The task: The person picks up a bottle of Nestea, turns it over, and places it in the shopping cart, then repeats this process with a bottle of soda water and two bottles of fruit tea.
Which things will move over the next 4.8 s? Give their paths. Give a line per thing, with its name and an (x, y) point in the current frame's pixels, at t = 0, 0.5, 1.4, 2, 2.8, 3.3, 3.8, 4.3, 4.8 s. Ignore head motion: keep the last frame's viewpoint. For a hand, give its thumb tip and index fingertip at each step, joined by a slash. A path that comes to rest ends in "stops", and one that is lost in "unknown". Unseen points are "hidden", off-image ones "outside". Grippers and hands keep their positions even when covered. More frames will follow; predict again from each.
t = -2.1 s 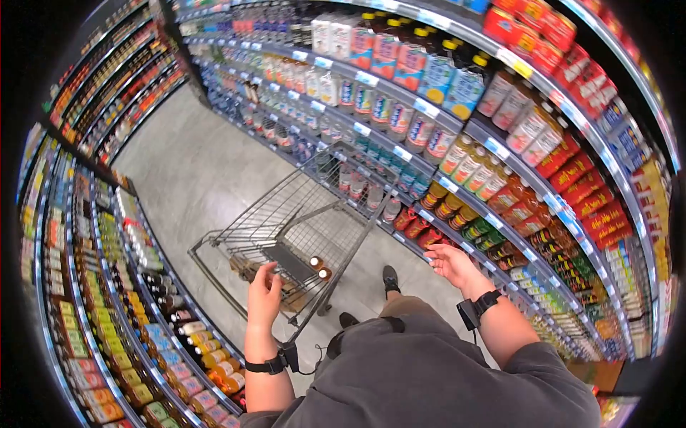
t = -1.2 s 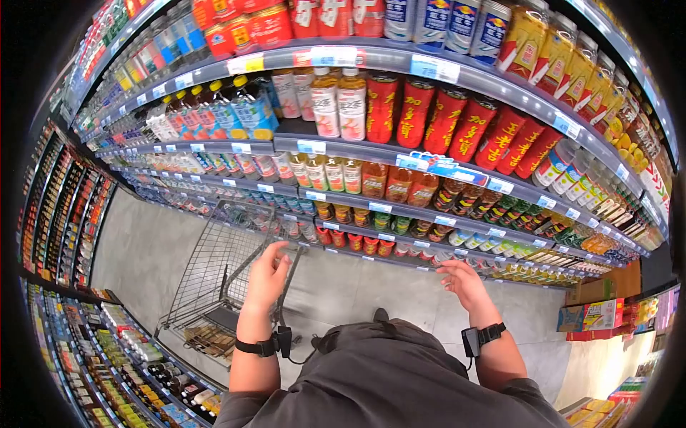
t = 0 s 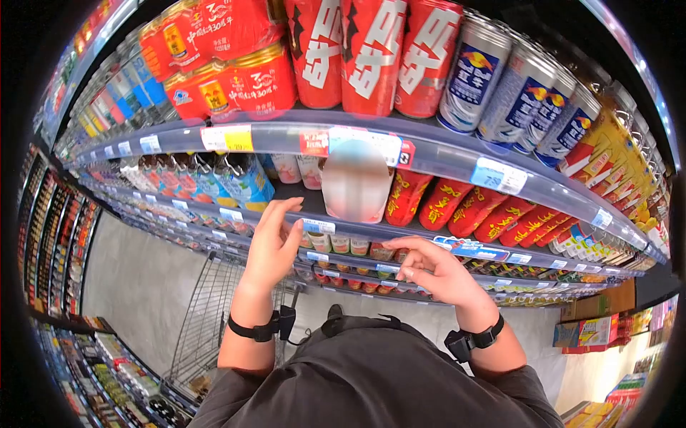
peach fruit tea bottle with white cap and white-pink label: (340, 190) (340, 190) (322, 210) (348, 331) (285, 399) outside outside (189, 413) (213, 367)
left hand: (299, 225)/(300, 203) (323, 176)/(321, 161) (334, 234)/(323, 185) (376, 360)/(349, 318) (246, 411)/(246, 404) outside outside (172, 424)/(175, 423) (199, 371)/(200, 370)
right hand: (406, 276)/(390, 248) (355, 227)/(352, 171) (367, 257)/(354, 204) (369, 354)/(349, 315) (324, 394)/(311, 382) (228, 426)/(232, 421) outside/(211, 427) (188, 396)/(193, 396) (216, 362)/(219, 357)

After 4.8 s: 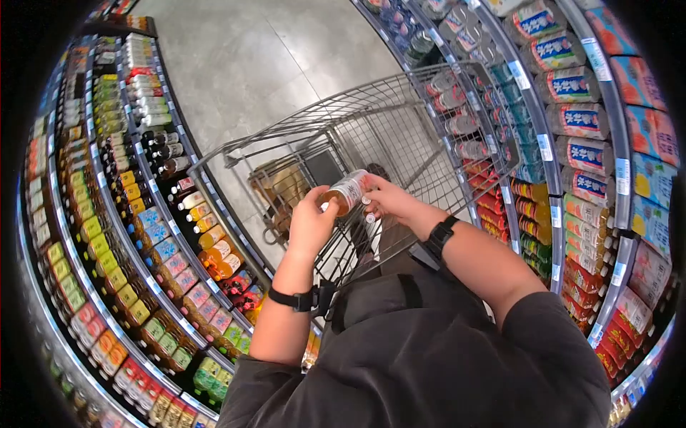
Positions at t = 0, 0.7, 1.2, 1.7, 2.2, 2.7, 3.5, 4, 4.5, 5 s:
peach fruit tea bottle with white cap and white-pink label: (347, 193) (358, 179) (360, 177) (360, 181) (360, 181) (360, 181) hidden hidden hidden hidden
left hand: (336, 200)/(328, 190) (360, 179)/(347, 178) (361, 177)/(349, 176) (342, 188)/(341, 181) (244, 309)/(243, 294) (291, 333)/(294, 321) (519, 357)/(529, 347) (561, 356)/(571, 348) (582, 336)/(592, 329) (638, 321)/(650, 309)
right hand: (363, 194)/(359, 179) (360, 194)/(362, 180) (369, 196)/(365, 189) (405, 187)/(401, 183) (439, 246)/(431, 235) (469, 318)/(464, 306) (515, 373)/(516, 365) (538, 372)/(540, 365) (561, 365)/(566, 356) (601, 367)/(616, 354)

